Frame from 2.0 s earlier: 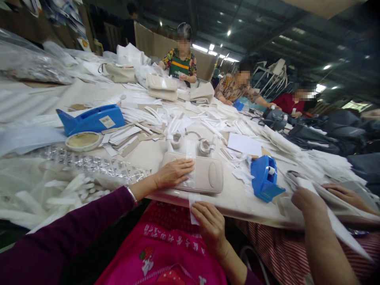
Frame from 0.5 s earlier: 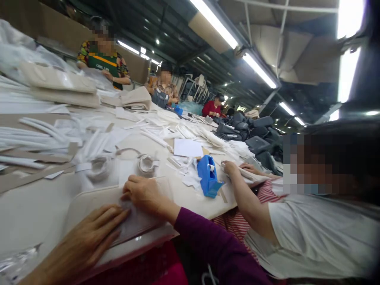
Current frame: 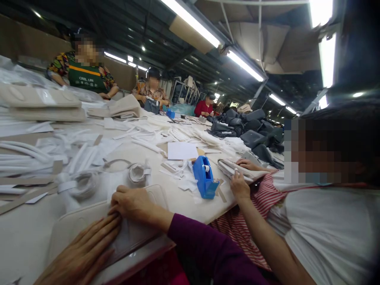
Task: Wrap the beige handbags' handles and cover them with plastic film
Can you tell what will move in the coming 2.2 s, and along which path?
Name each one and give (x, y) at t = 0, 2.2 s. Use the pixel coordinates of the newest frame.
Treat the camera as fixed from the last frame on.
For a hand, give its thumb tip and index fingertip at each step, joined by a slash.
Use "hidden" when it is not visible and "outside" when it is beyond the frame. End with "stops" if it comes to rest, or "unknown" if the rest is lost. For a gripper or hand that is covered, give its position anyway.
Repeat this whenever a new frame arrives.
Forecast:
translucent plastic film strip: (122, 214) (115, 219)
right hand: (111, 208)/(113, 204) (242, 176)/(242, 174)

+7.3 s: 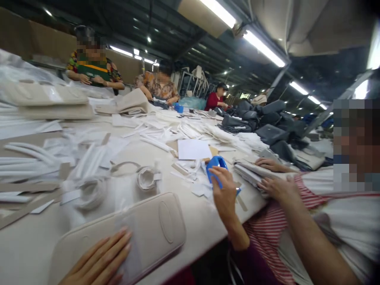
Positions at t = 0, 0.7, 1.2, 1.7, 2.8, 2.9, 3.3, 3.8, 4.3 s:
right hand: (214, 179)/(210, 173) (236, 176)/(234, 178) (240, 181)/(238, 177) (241, 201)/(242, 205) (116, 231)/(122, 229) (114, 230)/(120, 228) (104, 224)/(103, 222) (126, 201)/(119, 204) (155, 194)/(158, 172)

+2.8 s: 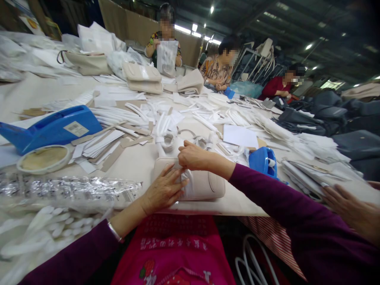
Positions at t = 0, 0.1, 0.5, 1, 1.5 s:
left hand: (183, 191)/(189, 182) (183, 191)/(189, 182) (184, 191)/(190, 182) (184, 191)/(190, 182) (173, 181)/(186, 172)
right hand: (184, 164)/(186, 166) (183, 164)/(185, 165) (180, 157)/(178, 157) (192, 150)/(187, 151) (211, 152)/(216, 138)

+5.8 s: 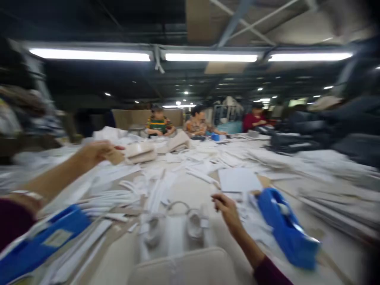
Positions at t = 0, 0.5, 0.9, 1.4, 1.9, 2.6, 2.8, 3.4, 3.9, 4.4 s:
brown hang tag with string: (115, 157) (237, 216) (270, 232) (286, 227) (277, 231) (290, 234) (298, 240) outside hidden hidden
left hand: (122, 148)/(118, 151) (242, 199)/(231, 204) (270, 213)/(264, 214) (305, 218)/(299, 208) (298, 223)/(289, 215) (277, 222)/(264, 221) (284, 214)/(268, 215) (309, 233)/(291, 239) (311, 256)/(296, 259) (312, 267)/(303, 271)
right hand: (218, 204)/(217, 202) (240, 209)/(233, 190) (286, 227)/(274, 226) (286, 228)/(278, 229) (292, 228)/(270, 203) (286, 224)/(278, 215) (290, 229)/(283, 222) (301, 271)/(272, 222) (274, 262)/(273, 255) (255, 261)/(266, 263)

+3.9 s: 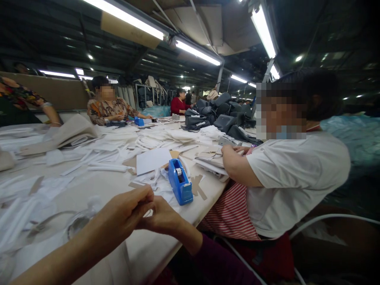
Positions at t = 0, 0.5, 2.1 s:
left hand: (153, 204)/(146, 211) (152, 211)/(151, 216) (113, 222)/(117, 215)
right hand: (128, 225)/(134, 218) (122, 232)/(128, 228) (102, 263)/(102, 248)

